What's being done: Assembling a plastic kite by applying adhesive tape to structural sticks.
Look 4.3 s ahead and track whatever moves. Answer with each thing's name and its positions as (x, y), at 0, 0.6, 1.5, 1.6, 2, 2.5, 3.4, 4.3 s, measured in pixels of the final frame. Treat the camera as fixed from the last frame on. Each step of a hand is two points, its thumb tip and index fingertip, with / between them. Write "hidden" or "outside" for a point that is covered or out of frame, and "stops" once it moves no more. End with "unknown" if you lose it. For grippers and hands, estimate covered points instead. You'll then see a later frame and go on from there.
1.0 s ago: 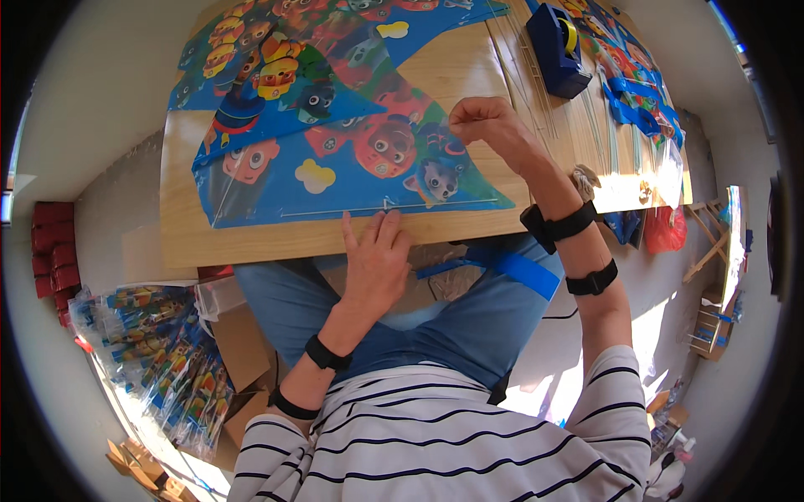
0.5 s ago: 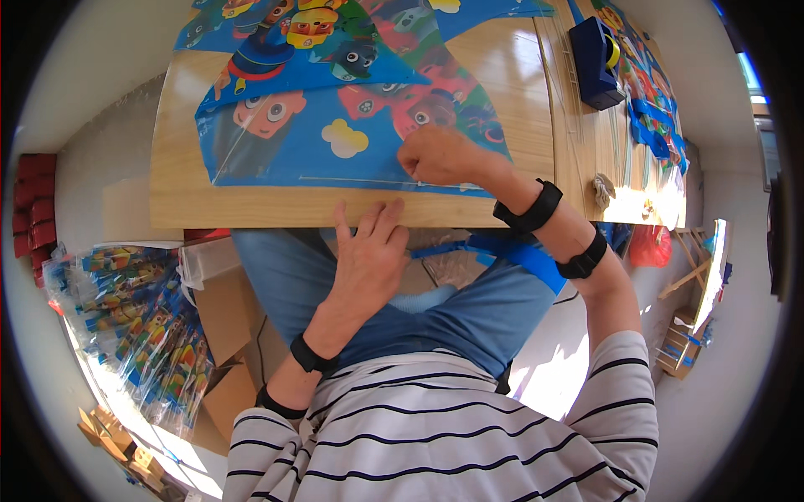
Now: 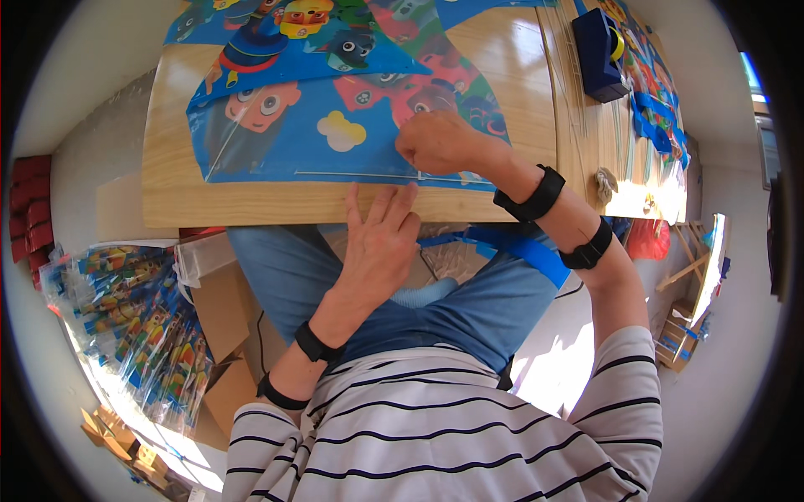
left hand: (412, 247)/(410, 229) (412, 239)/(412, 219) (416, 227)/(418, 210) (416, 226)/(418, 212) (414, 224)/(418, 213) (417, 222)/(422, 209) (302, 164)/(287, 159) (298, 160)/(284, 157)
right hand: (419, 155)/(418, 158) (418, 155)/(415, 157) (424, 143)/(436, 137) (423, 165)/(437, 158) (413, 157)/(429, 154) (420, 151)/(435, 151) (472, 167)/(484, 170) (432, 179)/(442, 165)

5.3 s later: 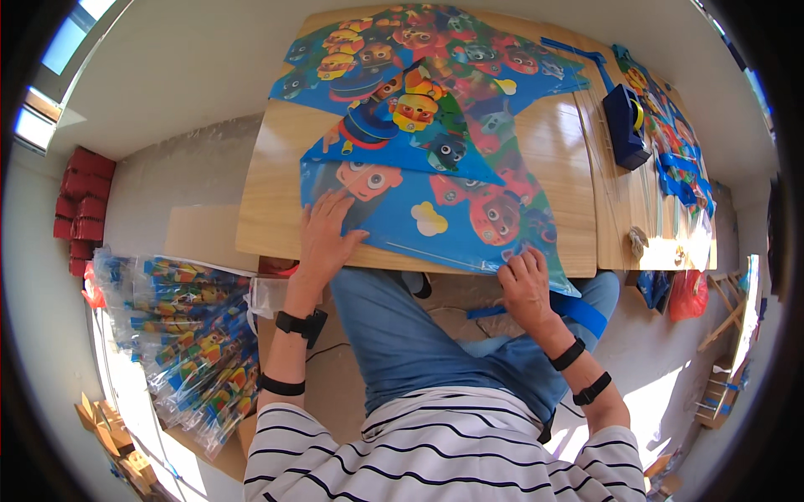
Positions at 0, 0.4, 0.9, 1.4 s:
blue cartoon-printed plastic kite: (425, 183) (425, 183) (422, 168) (420, 159)
left hand: (362, 235)/(351, 200) (379, 173)/(381, 158) (333, 141)/(335, 133) (295, 143)/(292, 126)
right hand: (507, 278)/(506, 273) (509, 277)/(505, 268) (543, 266)/(541, 257) (563, 254)/(562, 248)

